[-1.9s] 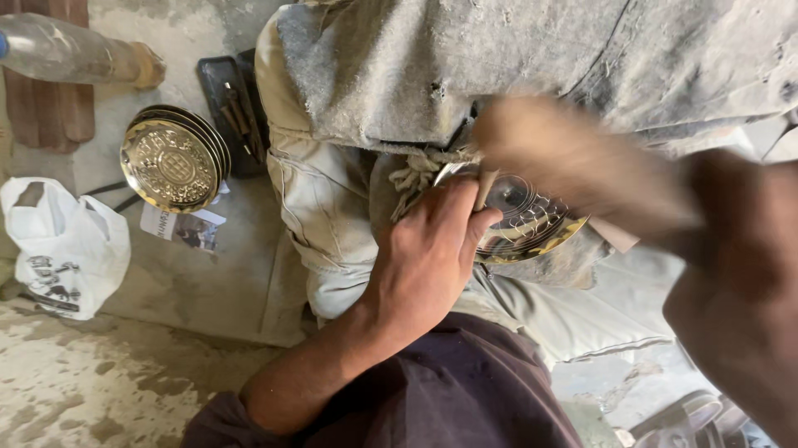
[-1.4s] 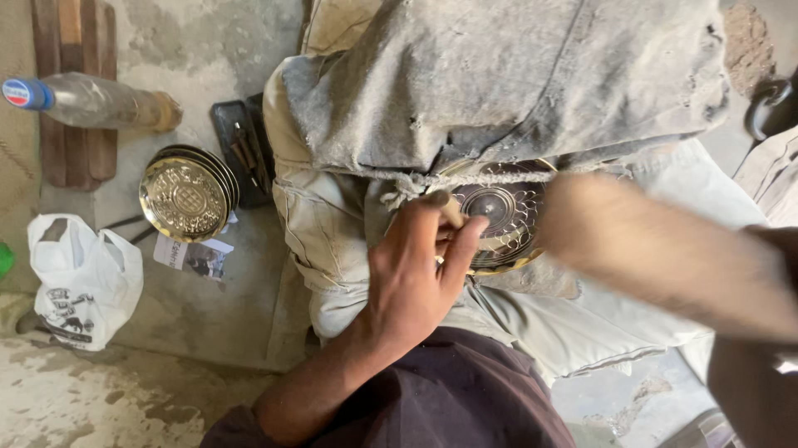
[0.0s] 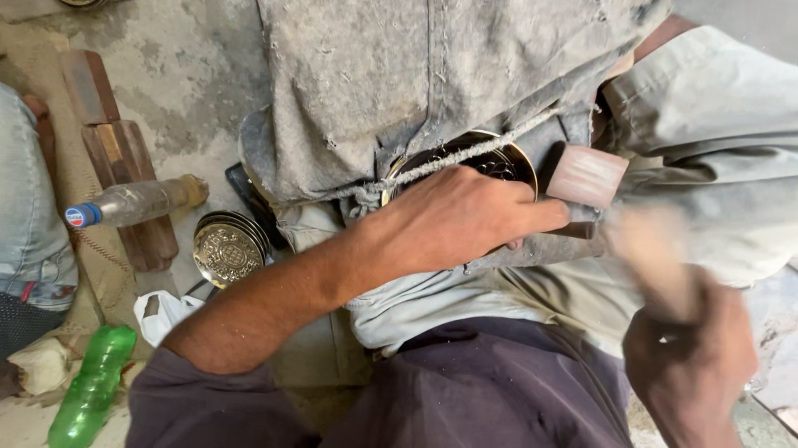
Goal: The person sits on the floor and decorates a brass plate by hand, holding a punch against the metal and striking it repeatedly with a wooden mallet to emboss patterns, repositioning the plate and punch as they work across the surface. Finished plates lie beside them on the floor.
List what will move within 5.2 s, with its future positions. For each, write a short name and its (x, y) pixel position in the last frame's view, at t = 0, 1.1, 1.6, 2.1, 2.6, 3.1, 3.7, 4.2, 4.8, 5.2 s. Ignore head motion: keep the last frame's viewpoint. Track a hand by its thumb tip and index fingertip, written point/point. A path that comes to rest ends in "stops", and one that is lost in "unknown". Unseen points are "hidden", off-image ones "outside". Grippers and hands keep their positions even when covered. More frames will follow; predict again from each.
wooden mallet: (657, 268) (736, 280) (735, 242) (658, 152) (590, 141) (758, 210) (702, 281) (732, 273) (726, 129) (628, 116)
metal punch: (570, 230) (578, 228) (565, 209) (447, 184) (472, 179) (536, 192) (577, 222) (582, 228) (508, 176) (449, 184)
left hand: (531, 220)/(558, 210) (537, 217)/(581, 212) (522, 217)/(561, 201) (474, 200)/(448, 197) (498, 200)/(475, 180) (522, 225)/(530, 189) (530, 219)/(569, 207) (539, 222)/(579, 212) (510, 210)/(503, 174) (476, 197)/(453, 197)
right hand: (661, 294)/(707, 278) (682, 305)/(728, 286) (652, 271)/(697, 249) (698, 197)/(718, 135) (714, 128)/(680, 70) (711, 259)/(721, 226) (670, 289)/(694, 270) (684, 279)/(704, 263) (723, 212)/(707, 161) (679, 151)/(657, 110)

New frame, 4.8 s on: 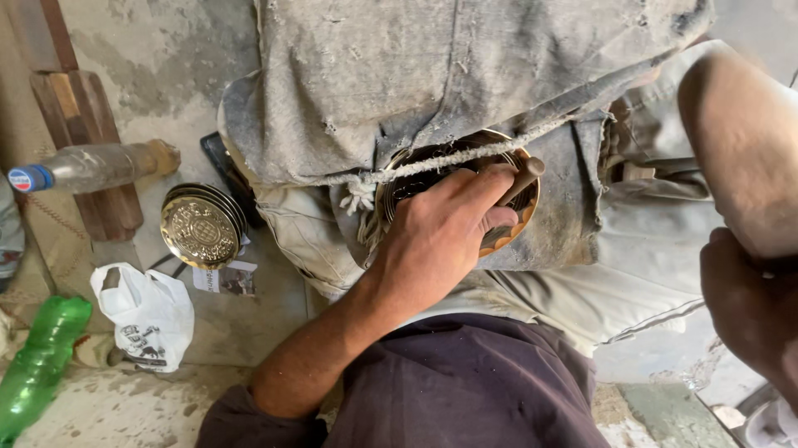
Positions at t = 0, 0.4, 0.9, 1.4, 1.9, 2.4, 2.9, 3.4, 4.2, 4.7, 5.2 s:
wooden mallet: (748, 156) (659, 133) (664, 170) (674, 214) (729, 194) (755, 235) (733, 202) (644, 148) (755, 233) (531, 140) (443, 140)
metal punch: (520, 182) (457, 185) (505, 169) (566, 207) (548, 193) (438, 219) (436, 198) (480, 186) (463, 184) (426, 198) (401, 210)
left hand: (517, 218)/(515, 179) (486, 203)/(460, 199) (519, 204)/(505, 173) (539, 234)/(549, 203) (541, 233)/(535, 202) (476, 246)/(454, 223) (465, 223)/(444, 215) (496, 220)/(473, 195) (472, 215)/(460, 195) (452, 218)/(425, 209) (437, 219)/(412, 229)
right hand: (732, 240)/(724, 186) (710, 177)/(692, 131) (736, 185)/(721, 158) (723, 258)/(724, 224) (748, 257)/(754, 201) (726, 302)/(778, 252) (681, 271)/(749, 226) (749, 189)/(751, 111) (685, 282)/(734, 265) (651, 159)/(633, 126) (579, 169)/(555, 134)

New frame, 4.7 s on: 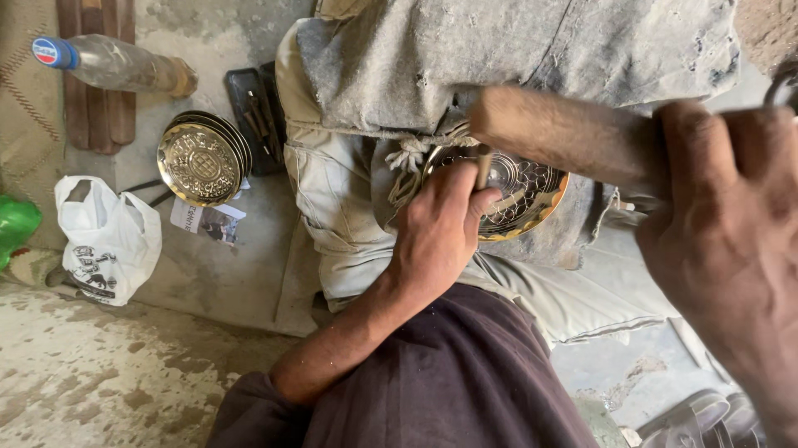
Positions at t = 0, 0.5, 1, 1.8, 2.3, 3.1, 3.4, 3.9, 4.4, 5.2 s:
wooden mallet: (586, 139) (521, 119) (630, 184) (599, 282) (699, 165) (636, 182) (606, 131) (630, 121) (707, 292) (571, 328)
metal punch: (481, 169) (452, 176) (519, 173) (558, 246) (523, 168) (532, 175) (500, 162) (509, 162) (580, 229) outside
left hand: (499, 192)/(478, 179) (482, 191)/(456, 195) (524, 199)/(514, 171) (524, 223)/(537, 224) (513, 203)/(507, 176) (528, 202)/(518, 177) (512, 190)/(490, 177) (527, 190)/(503, 178) (541, 223)/(572, 223) (656, 37)/outside
right hand: (677, 174)/(673, 144) (630, 165)/(622, 133) (717, 196)/(707, 164) (597, 309)/(628, 293) (684, 225)/(693, 196) (702, 218)/(709, 183) (685, 176)/(689, 123) (721, 191)/(720, 139) (660, 299)/(687, 282) (587, 260)/(609, 245)

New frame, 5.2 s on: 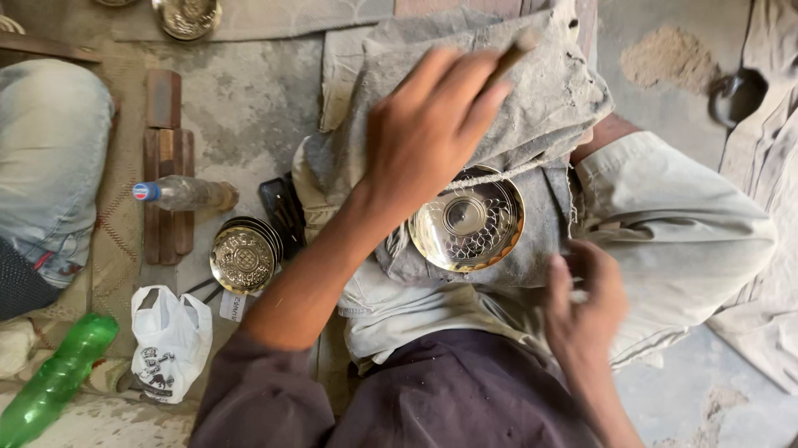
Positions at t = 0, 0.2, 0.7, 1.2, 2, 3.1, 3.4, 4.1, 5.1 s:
wooden mallet: (564, 329) (537, 342) (537, 342) (537, 342) (679, 256) (530, 162) (501, 174) (587, 217) (610, 272)
metal punch: (509, 60) outside (516, 26) (487, 24) (475, 204) (452, 207) (441, 218) (442, 206) (527, 223)
left hand: (501, 90)/(492, 65) (564, 1)/outside (504, 44)/(495, 45) (487, 46)/(478, 17) (487, 225)/(474, 191) (471, 228)/(452, 210) (462, 229)/(442, 220) (458, 218)/(444, 199) (489, 223)/(500, 218)
right hand: (551, 260)/(570, 245) (503, 227)/(525, 226) (505, 205)/(525, 199) (640, 218)/(629, 235) (620, 319)/(675, 283) (616, 184)/(591, 156) (600, 174)/(575, 155) (634, 245)/(629, 217) (592, 312)/(608, 280)

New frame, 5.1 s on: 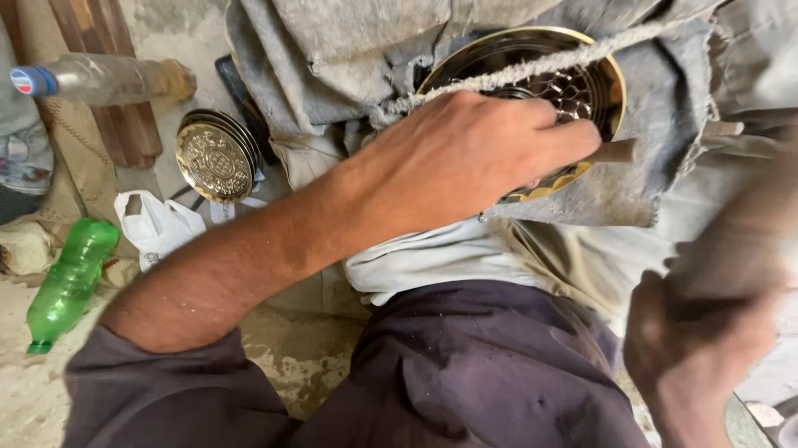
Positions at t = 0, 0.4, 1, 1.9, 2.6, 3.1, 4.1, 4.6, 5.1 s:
wooden mallet: (742, 243) (642, 241) outside outside outside (676, 8) (541, 52) (765, 153) (789, 236)
metal punch: (608, 152) (590, 184) (441, 116) (556, 101) (433, 116) (447, 133) (463, 126) (618, 133) (494, 95)
left hand: (533, 148)/(555, 140) (538, 163)/(542, 161) (494, 131)/(453, 79) (525, 129)/(547, 89) (480, 140)/(439, 112) (478, 150)/(446, 132) (495, 159)/(461, 137) (556, 137)/(567, 132) (495, 141)/(491, 119)
right hand: (674, 282)/(724, 244) (615, 303)/(687, 282) (713, 252)/(778, 249) outside (792, 272)/outside outside (736, 74)/(731, 13) outside (695, 278)/(788, 244)

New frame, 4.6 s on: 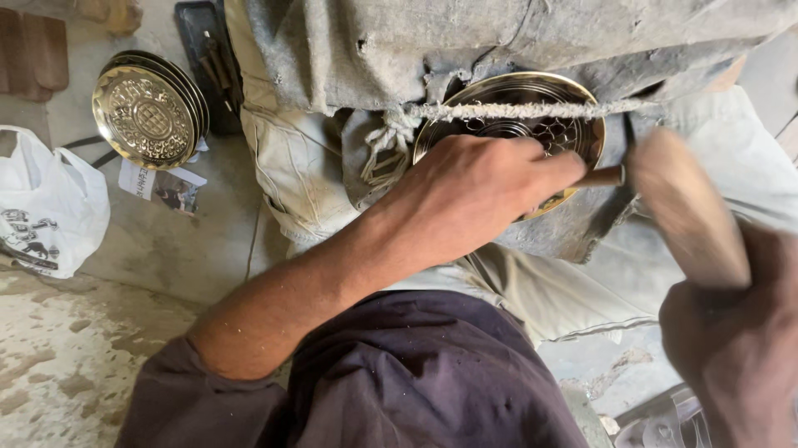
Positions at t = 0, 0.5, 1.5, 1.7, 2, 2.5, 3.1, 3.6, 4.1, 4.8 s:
wooden mallet: (692, 214) (692, 278) (553, 138) (566, 131) (549, 144) (770, 101) (651, 280) hidden hidden hidden
metal punch: (596, 178) (525, 122) hidden hidden hidden (536, 143) (584, 242) (405, 131) (393, 206) (391, 212)
left hand: (547, 170)/(554, 168) (515, 162)/(519, 142) (462, 182)/(442, 168) (475, 180)/(445, 167) (482, 181)/(448, 175) (528, 184)/(525, 138) (543, 201)/(569, 205) (421, 169)/(399, 159) (415, 237)/(390, 177) (416, 245)/(397, 176)
right hand: (699, 281)/(717, 255) (615, 305)/(679, 286) (702, 143)/(682, 74) (712, 137)/(693, 76) (699, 137)/(685, 81) (730, 216)/(728, 184) (620, 307)/(651, 294) (583, 228)/(601, 211) (648, 169)/(680, 139) outside

